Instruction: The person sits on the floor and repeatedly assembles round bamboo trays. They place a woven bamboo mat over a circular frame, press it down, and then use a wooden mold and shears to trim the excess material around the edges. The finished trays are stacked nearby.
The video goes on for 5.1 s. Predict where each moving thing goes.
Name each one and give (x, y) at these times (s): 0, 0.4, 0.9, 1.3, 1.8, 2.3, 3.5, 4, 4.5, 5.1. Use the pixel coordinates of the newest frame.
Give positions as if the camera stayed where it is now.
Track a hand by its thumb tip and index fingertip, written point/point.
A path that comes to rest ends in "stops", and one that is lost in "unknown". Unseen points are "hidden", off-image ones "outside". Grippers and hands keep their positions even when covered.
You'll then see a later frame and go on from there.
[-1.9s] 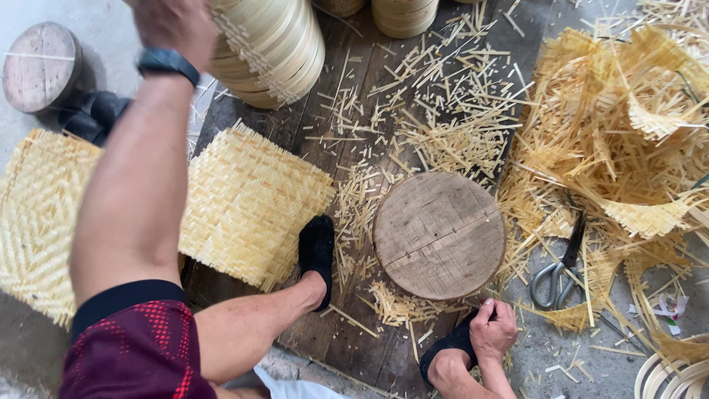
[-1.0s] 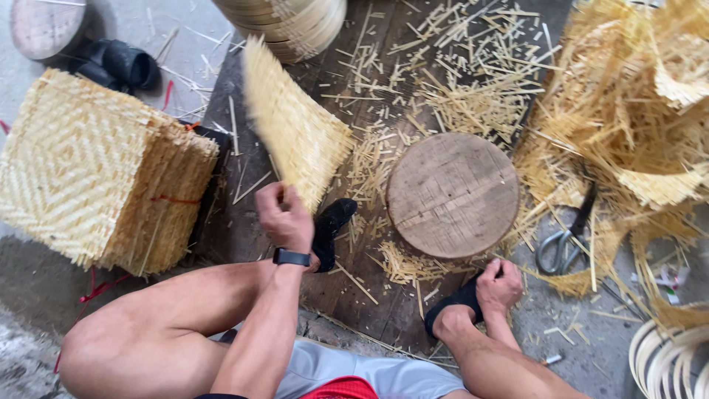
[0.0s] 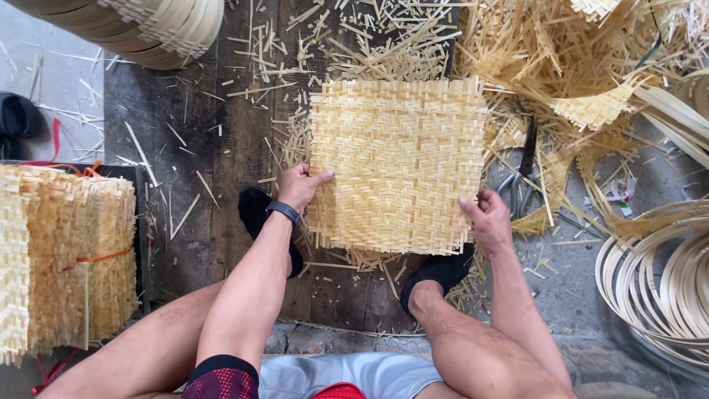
square woven bamboo mat: (397, 166) (382, 161) (384, 162) (431, 176) (385, 163) (369, 161) (400, 166) stops
thin bamboo hoop: hidden hidden hidden hidden hidden outside (514, 213) (438, 227) (426, 178) (389, 175)
left hand: (331, 173)/(324, 171) (317, 169)/(311, 169) (316, 171)/(306, 169) (391, 231)/(390, 231) (315, 174)/(307, 169) (314, 173)/(307, 163) (366, 136)/(401, 146) (321, 158)/(341, 165) (310, 160)/(329, 162) (319, 170)/(314, 167)
right hand: (459, 201)/(467, 193) (438, 185)/(443, 179) (374, 209)/(377, 171) (375, 208)/(381, 171) (374, 211)/(378, 173) (386, 211)/(394, 172) (665, 301)/(647, 284) (525, 207)/(519, 177) (548, 188)/(548, 154) (461, 176)/(468, 152)

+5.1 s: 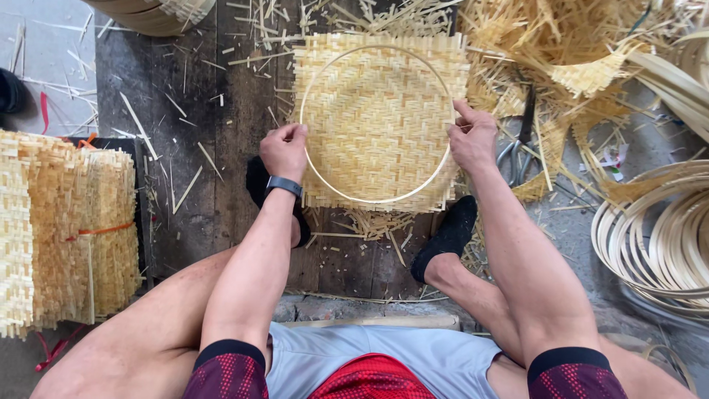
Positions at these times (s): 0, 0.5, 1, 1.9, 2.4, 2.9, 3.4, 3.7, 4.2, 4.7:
square woven bamboo mat: (379, 122) (379, 122) (379, 122) (379, 122) (378, 131) (375, 136) (369, 134) (373, 143) stops
thin bamboo hoop: (378, 124) (378, 125) (379, 126) (378, 131) (376, 126) (376, 129) (369, 126) (374, 136) stops
left hand: (304, 124)/(299, 122) (311, 139)/(304, 133) (311, 139)/(303, 135) (312, 140)/(304, 137) (367, 63)/(361, 56) (371, 61)/(369, 60) (366, 56)/(361, 69) (370, 61)/(359, 77) (363, 65)/(356, 78) (365, 63)/(348, 59)
right hand: (449, 126)/(456, 100) (449, 125)/(452, 119) (449, 123)/(452, 120) (448, 128)/(451, 126) (342, 201)/(344, 157) (372, 104)/(377, 81) (389, 55)/(389, 61) (424, 75)/(418, 104) (425, 88)/(423, 109) (379, 41)/(377, 42)

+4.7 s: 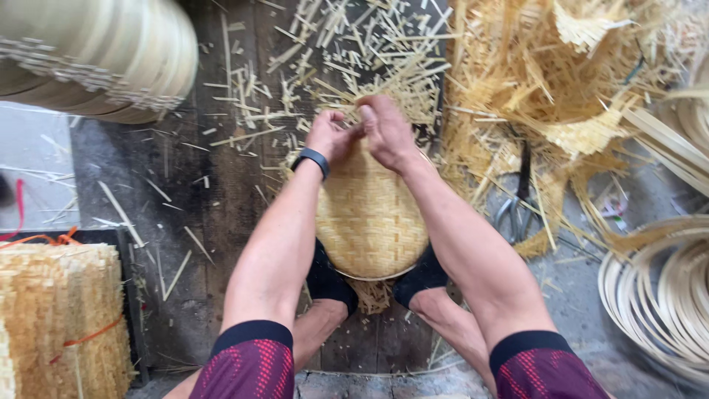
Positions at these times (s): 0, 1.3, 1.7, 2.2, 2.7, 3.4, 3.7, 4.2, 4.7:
square woven bamboo mat: (371, 208) (375, 206) (385, 209) (388, 196) (376, 209) (397, 236) (391, 226) (382, 223) (391, 240)
round wooden mold: hidden hidden hidden hidden hidden (399, 231) (391, 226) (380, 223) (388, 238)
thin bamboo hoop: (371, 207) (383, 202) (392, 205) (388, 199) (377, 215) (410, 249) (401, 239) (397, 246) (397, 246)
left hand: (360, 125)/(342, 119) (307, 189)/(313, 200) (313, 189)/(316, 198) (309, 203)/(307, 204) (311, 198)/(311, 204) (304, 210)/(314, 210) (315, 207)/(310, 199) (369, 235)/(325, 210) (369, 241)/(343, 210)
right hand: (373, 113)/(370, 108) (297, 175)/(338, 163) (314, 155)/(332, 148) (571, 288)/(591, 271) (443, 214)/(452, 210) (515, 212)/(480, 205) (477, 217)/(463, 207) (389, 216)/(390, 176) (401, 232)/(410, 196)

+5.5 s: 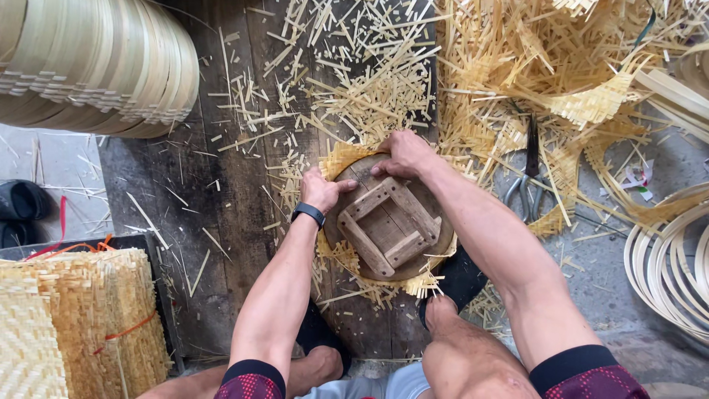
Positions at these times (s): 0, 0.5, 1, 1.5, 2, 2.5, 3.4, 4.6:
square woven bamboo mat: (388, 216) (388, 218) (390, 210) (392, 196) (393, 196) (392, 197) (390, 203) (392, 205)
round wooden mold: (389, 221) (388, 218) (387, 209) (388, 199) stops
thin bamboo hoop: (389, 218) (391, 221) (400, 212) (403, 202) (403, 201) (400, 201) (397, 203) (404, 208)
large metal shears: (528, 177) (528, 177) (524, 174) (526, 201) (544, 93) (483, 206) (482, 183) (457, 173)
left hand: (355, 184)/(325, 174) (355, 192)/(320, 175) (430, 212)/(391, 172) (428, 216)/(408, 174) (425, 220)/(410, 174) (420, 229)/(420, 182) (407, 240)/(426, 196) (430, 235)/(401, 190)
right hand: (372, 174)/(378, 152) (469, 130)/(481, 126) (509, 202)/(540, 189) (514, 229)/(512, 218) (538, 117)/(557, 123) (478, 221)/(500, 205) (482, 190)/(505, 184) (475, 179)/(487, 175)

